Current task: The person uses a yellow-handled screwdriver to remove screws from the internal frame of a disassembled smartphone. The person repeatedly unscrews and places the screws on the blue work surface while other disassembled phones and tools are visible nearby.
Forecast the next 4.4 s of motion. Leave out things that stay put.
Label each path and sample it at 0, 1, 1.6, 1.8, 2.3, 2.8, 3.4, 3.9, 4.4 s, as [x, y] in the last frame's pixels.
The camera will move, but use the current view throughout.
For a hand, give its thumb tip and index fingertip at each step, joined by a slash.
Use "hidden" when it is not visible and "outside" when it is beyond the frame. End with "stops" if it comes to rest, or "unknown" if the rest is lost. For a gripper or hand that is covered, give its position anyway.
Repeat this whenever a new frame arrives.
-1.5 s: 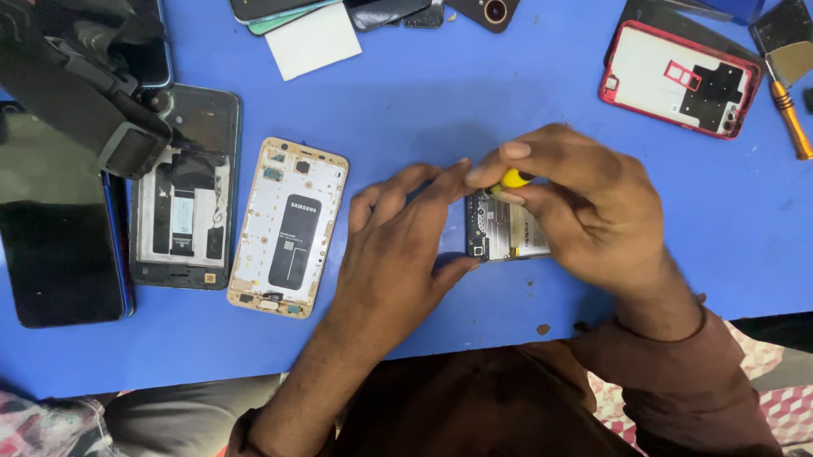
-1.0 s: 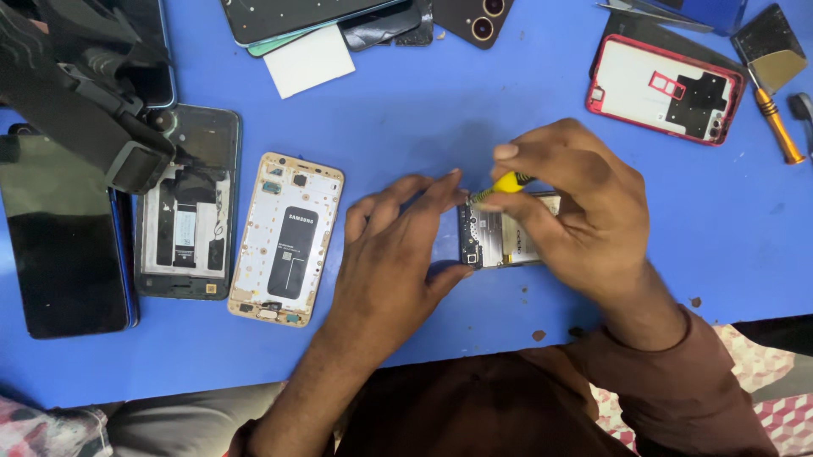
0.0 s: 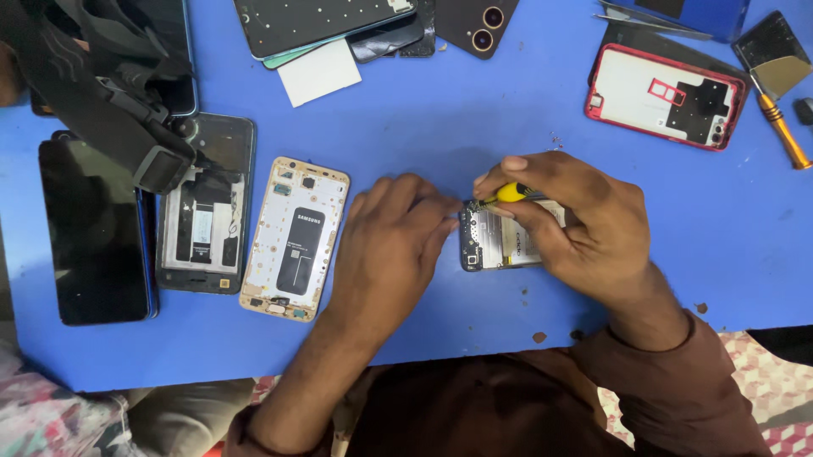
yellow and black screwdriver: [509, 193] [603, 181] [664, 192] [703, 201] [710, 206] [709, 209] [569, 265] [558, 260] [533, 260]
left hand: [453, 224]/[454, 205] [448, 212]/[442, 201] [463, 194]/[458, 181] [514, 163]/[505, 153] [532, 151]/[517, 149] [520, 139]/[509, 139] [463, 285]/[464, 210] [459, 277]/[453, 207] [458, 275]/[452, 206]
right hand: [509, 197]/[511, 161] [588, 184]/[657, 132] [647, 197]/[725, 166] [681, 212]/[765, 170] [688, 214]/[773, 178] [689, 215]/[775, 185] [555, 266]/[620, 234] [551, 262]/[603, 234] [513, 266]/[546, 224]

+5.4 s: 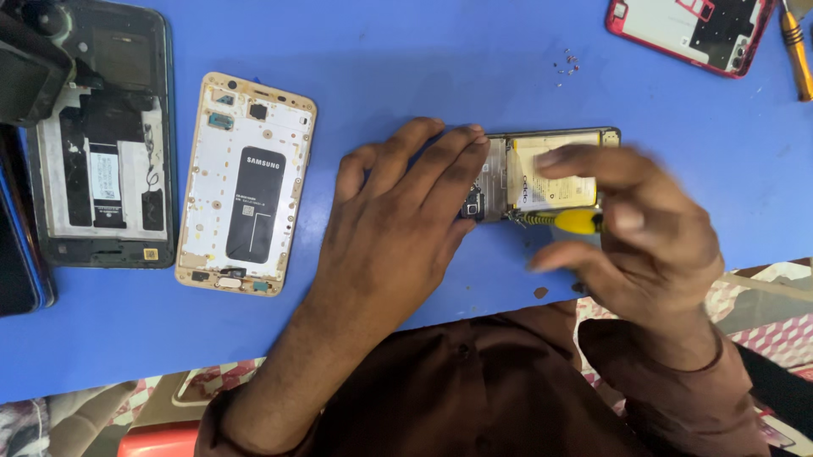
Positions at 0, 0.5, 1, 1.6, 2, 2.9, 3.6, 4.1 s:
yellow and black screwdriver: [574, 221] [581, 212] [572, 224] [570, 213] [565, 207] [568, 177] [571, 186] [590, 185]
opened Oppo phone with exposed battery: [536, 175] [539, 171] [539, 174] [539, 170] [540, 168] [522, 154] [520, 145] [539, 146]
left hand: [470, 230]/[477, 144] [471, 226]/[479, 141] [470, 230]/[478, 144] [471, 225]/[481, 139] [474, 223]/[484, 136] [472, 208]/[503, 165] [490, 195]/[501, 170] [490, 199]/[503, 169]
right hand: [531, 247]/[596, 197] [550, 222]/[616, 187] [545, 232]/[590, 203] [524, 220]/[594, 174] [548, 219]/[581, 191] [555, 193]/[585, 151] [543, 234]/[576, 173] [570, 194]/[593, 156]

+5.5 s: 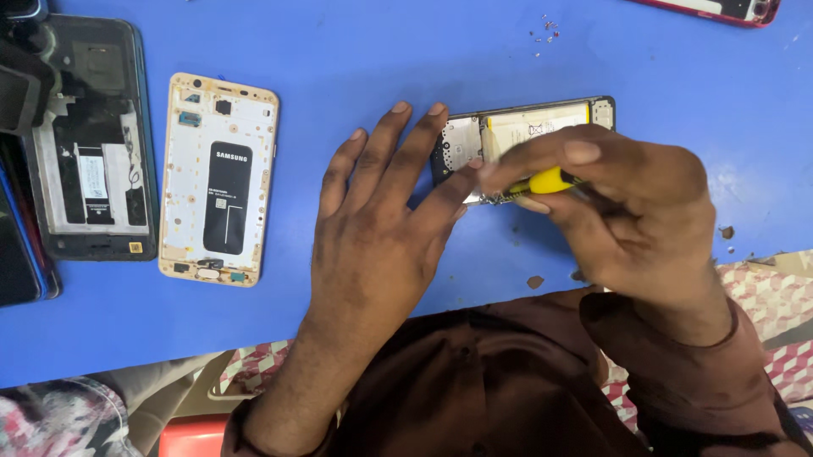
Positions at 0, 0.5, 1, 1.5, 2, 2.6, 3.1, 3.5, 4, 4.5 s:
yellow and black screwdriver: [549, 182] [557, 179] [580, 183] [566, 181] [496, 207] [531, 198] [536, 195] [542, 198] [547, 187] [543, 186]
opened Oppo phone with exposed battery: [521, 143] [519, 143] [518, 151] [518, 149] [513, 142] [511, 154] [515, 148] [523, 139] [511, 161] [508, 162]
left hand: [461, 207]/[470, 167] [460, 209]/[467, 167] [459, 209]/[467, 169] [460, 206]/[469, 169] [451, 207]/[461, 175] [452, 207]/[462, 177] [457, 209]/[469, 175] [458, 208]/[469, 181] [466, 206]/[478, 172] [460, 215]/[453, 141]
right hand: [516, 214]/[534, 164] [564, 180]/[576, 125] [580, 186]/[633, 112] [555, 191]/[577, 142] [498, 233]/[503, 210] [487, 209]/[529, 160] [513, 216]/[544, 166] [521, 197]/[513, 173] [523, 197]/[557, 146] [524, 197]/[543, 156]

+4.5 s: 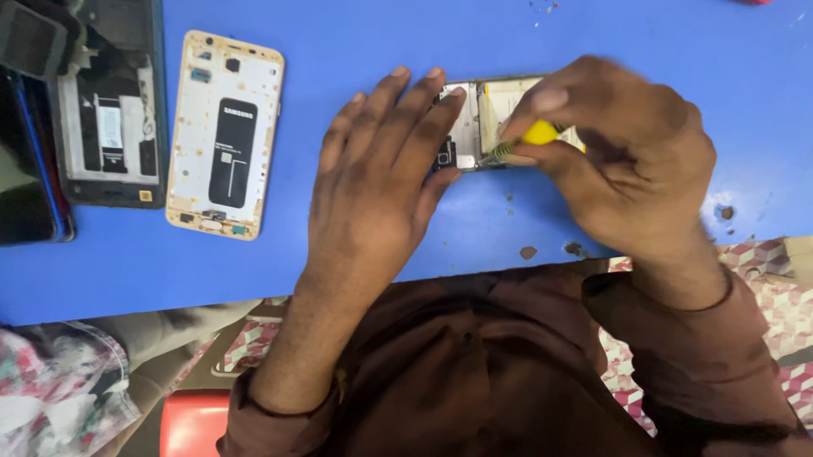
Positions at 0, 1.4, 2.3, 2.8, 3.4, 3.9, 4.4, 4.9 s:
yellow and black screwdriver: [539, 133] [642, 141] [664, 96] [621, 103] [608, 99] [546, 108] [527, 110] [507, 90]
opened Oppo phone with exposed battery: [506, 121] [520, 98] [520, 102] [528, 100] [523, 109] [514, 116] [496, 114] [494, 118]
left hand: [458, 176]/[453, 97] [449, 166]/[428, 59] [456, 172]/[427, 56] [461, 167]/[451, 61] [456, 171]/[461, 112] [449, 175]/[449, 106] [451, 179]/[380, 36] [448, 182]/[378, 39]
right hand: [520, 150]/[539, 96] [622, 128]/[619, 133] [627, 82]/[619, 101] [597, 72]/[596, 100] [596, 90]/[650, 59] [526, 118]/[551, 61] [499, 118]/[556, 48] [501, 109]/[517, 47]

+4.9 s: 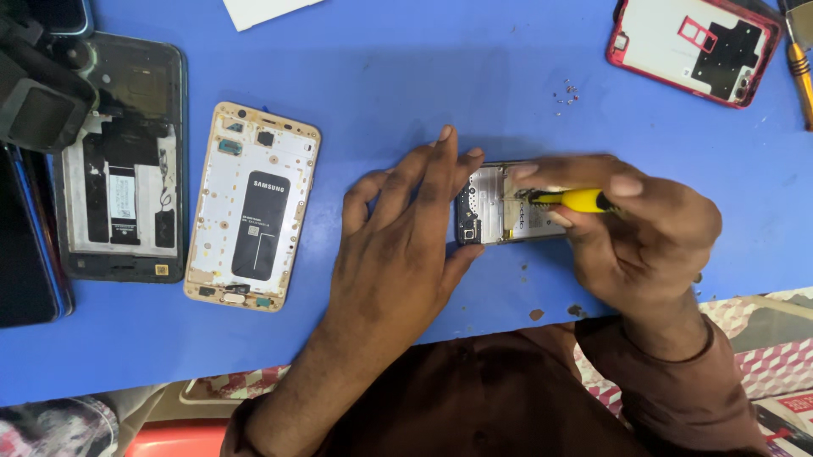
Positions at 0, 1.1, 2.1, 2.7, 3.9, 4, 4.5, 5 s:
yellow and black screwdriver: [581, 199] [576, 190] [582, 185] [592, 185] outside outside [670, 193] [613, 177]
opened Oppo phone with exposed battery: [533, 202] [540, 198] [549, 205] [553, 205] [577, 222] [577, 222] [556, 208] [536, 203]
left hand: [482, 253]/[446, 131] [484, 249]/[460, 135] [484, 252]/[463, 143] [490, 251]/[488, 179] [580, 131]/[604, 100] [562, 138]/[592, 98] [485, 247]/[475, 158] [477, 258]/[473, 166]
right hand: [567, 210]/[600, 169] [558, 191]/[608, 153] [540, 229]/[621, 148] [584, 198]/[635, 150] outside [811, 161]/outside [641, 182]/[789, 155] [590, 171]/[689, 137]

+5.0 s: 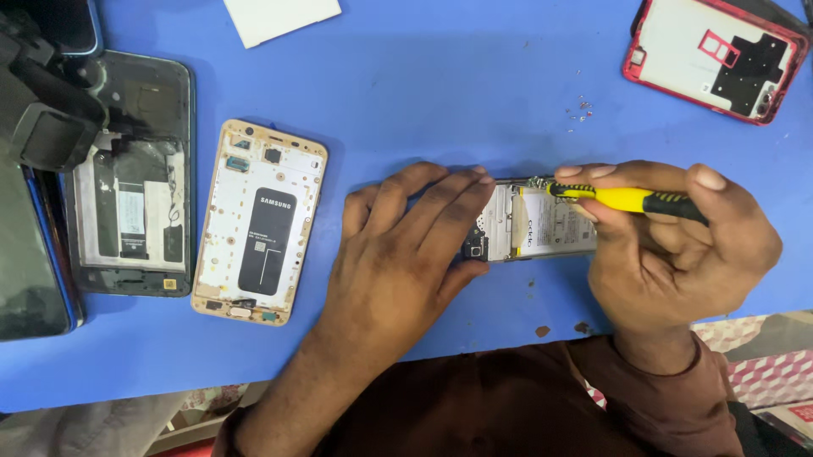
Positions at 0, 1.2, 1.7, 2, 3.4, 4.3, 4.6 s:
yellow and black screwdriver: [622, 199] [627, 194] [626, 191] [627, 191] [589, 184] [592, 185] [588, 176]
right hand: [598, 191]/[703, 166] [608, 185]/[713, 165] [605, 180]/[710, 163] [605, 184]/[714, 166] [549, 188]/[625, 157] [557, 193]/[622, 158] [552, 190]/[616, 150]

